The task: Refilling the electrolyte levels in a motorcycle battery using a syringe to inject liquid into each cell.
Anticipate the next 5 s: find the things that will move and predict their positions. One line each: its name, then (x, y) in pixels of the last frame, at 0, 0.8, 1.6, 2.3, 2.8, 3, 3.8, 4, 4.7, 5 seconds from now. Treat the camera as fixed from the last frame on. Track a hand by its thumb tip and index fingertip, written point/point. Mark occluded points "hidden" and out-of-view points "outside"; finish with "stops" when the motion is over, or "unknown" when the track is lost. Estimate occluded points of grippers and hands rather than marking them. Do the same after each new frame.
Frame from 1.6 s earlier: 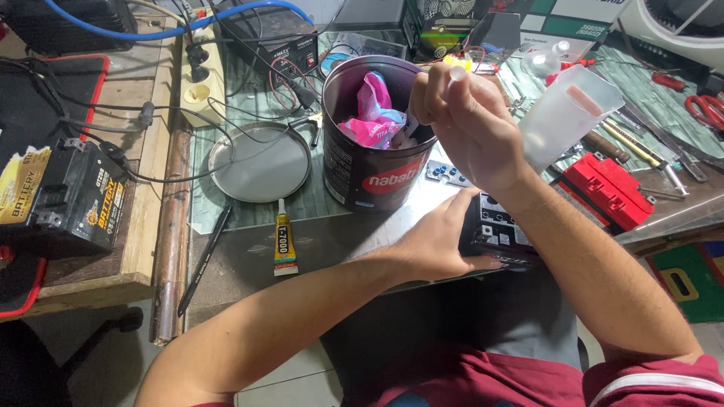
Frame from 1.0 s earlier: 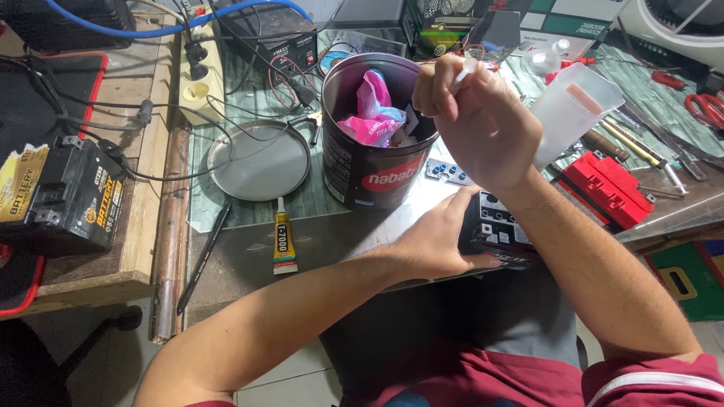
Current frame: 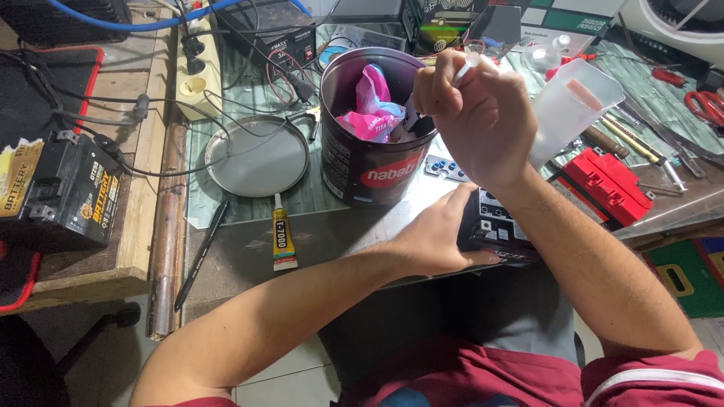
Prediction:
thin white plastic syringe: (462, 72) (424, 112) (413, 124) (426, 115) (426, 115) (426, 115) (428, 115) (447, 115) (512, 115) (646, 208)
right hand: (484, 70)/(460, 111) (479, 68)/(442, 76) (443, 83)/(417, 102) (459, 75)/(428, 83) (463, 78)/(436, 96) (480, 78)/(442, 81) (465, 80)/(416, 73) (464, 84)/(438, 88) (595, 85)/(583, 41) outside/(718, 146)

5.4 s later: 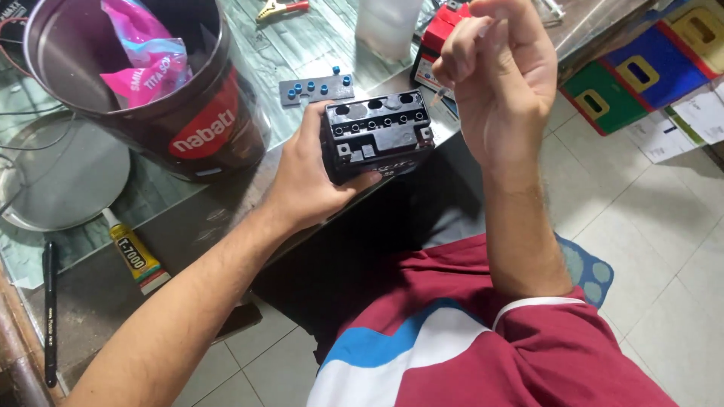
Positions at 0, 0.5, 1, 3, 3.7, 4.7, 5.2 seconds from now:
thin white plastic syringe: (452, 81) (430, 103) (430, 106) (429, 93) (434, 90) (435, 93) (444, 87)
left hand: (382, 176)/(341, 111) (384, 177)/(339, 97) (411, 168)/(400, 87) (418, 156)/(426, 71) (419, 153)/(433, 73) stops
right hand: (496, 27)/(474, 10) (468, 49)/(442, 34) (453, 63)/(427, 56) (446, 49)/(454, 63) (461, 33)/(508, 70) (438, 70)/(454, 83) (439, 56)/(467, 46)

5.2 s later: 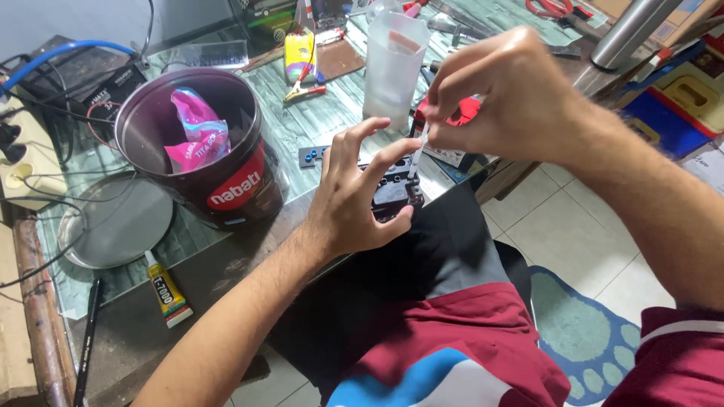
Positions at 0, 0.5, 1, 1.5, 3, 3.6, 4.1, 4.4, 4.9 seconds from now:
thin white plastic syringe: (419, 153) (420, 152) (418, 155) (424, 137) (408, 145) (404, 151) (402, 156) stops
left hand: (407, 204)/(414, 142) (408, 203)/(414, 143) (407, 204)/(413, 142) (407, 205)/(414, 142) (400, 201)/(399, 148) (399, 201)/(399, 146) stops
right hand: (413, 131)/(433, 124) (416, 126)/(436, 125) (411, 133)/(435, 126) (425, 87)/(462, 89) (408, 112)/(433, 119) (402, 122)/(427, 129) (401, 130)/(426, 138) (402, 137)/(419, 144) (400, 142)/(416, 143)

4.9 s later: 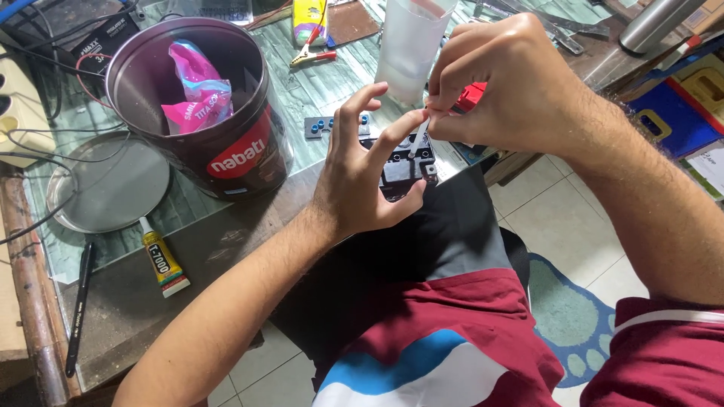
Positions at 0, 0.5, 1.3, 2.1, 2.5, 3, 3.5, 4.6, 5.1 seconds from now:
thin white plastic syringe: (421, 135) (420, 135) (427, 117) (422, 126) (421, 125) (417, 114) (415, 114) (405, 131) (404, 136)
left hand: (424, 175)/(420, 113) (424, 175)/(422, 113) (420, 179)/(421, 113) (420, 179)/(419, 114) (424, 181)/(398, 109) (418, 180)/(396, 110) (419, 180)/(396, 108) (422, 184)/(402, 112) (423, 183)/(405, 120)
right hand: (420, 114)/(439, 116) (422, 110)/(437, 115) (434, 71)/(470, 74) (429, 93)/(441, 95) (418, 97)/(443, 97) (421, 88)/(451, 91) (418, 88)/(448, 91) (410, 109)/(427, 117) (412, 116)/(427, 122)

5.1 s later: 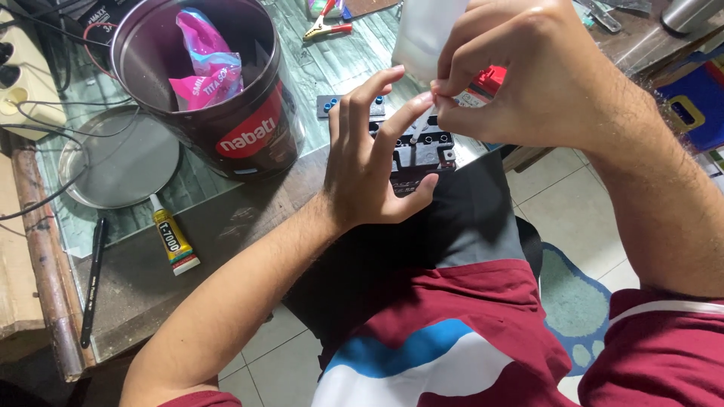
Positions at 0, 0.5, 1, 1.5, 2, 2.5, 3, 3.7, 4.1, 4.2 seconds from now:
thin white plastic syringe: (422, 120) (424, 117) (426, 119) (429, 116) (440, 89) (448, 75) (451, 72) (429, 110) (423, 116) (422, 115)
left hand: (440, 171)/(424, 102) (442, 174)/(426, 102) (442, 180)/(425, 105) (438, 172)/(426, 104) (437, 174)/(424, 103) (439, 175)/(427, 103) (437, 175)/(428, 100) (440, 170)/(425, 95) (426, 178)/(406, 72) (406, 200)/(400, 92)
right hand: (432, 99)/(448, 105) (432, 97)/(449, 103) (428, 97)/(445, 100) (436, 96)/(452, 104) (436, 69)/(472, 78) (443, 46)/(487, 67) (455, 34)/(490, 57) (428, 85)/(444, 95) (430, 90)/(449, 104) (428, 87)/(448, 97)

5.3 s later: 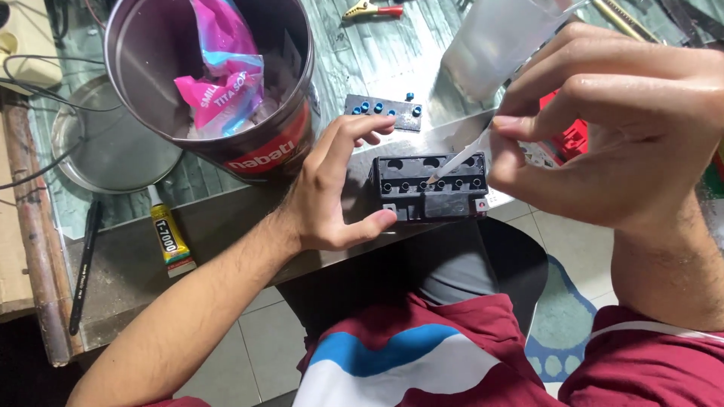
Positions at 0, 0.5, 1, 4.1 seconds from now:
thin white plastic syringe: (464, 155) (451, 166) (453, 165) (438, 170)
left hand: (393, 211)/(388, 125) (413, 239)/(422, 165) (421, 241)/(433, 175) (415, 259)/(391, 159)
right hand: (489, 105)/(537, 144) (459, 151)/(510, 162) (444, 153)/(494, 166) (472, 140)/(495, 150)

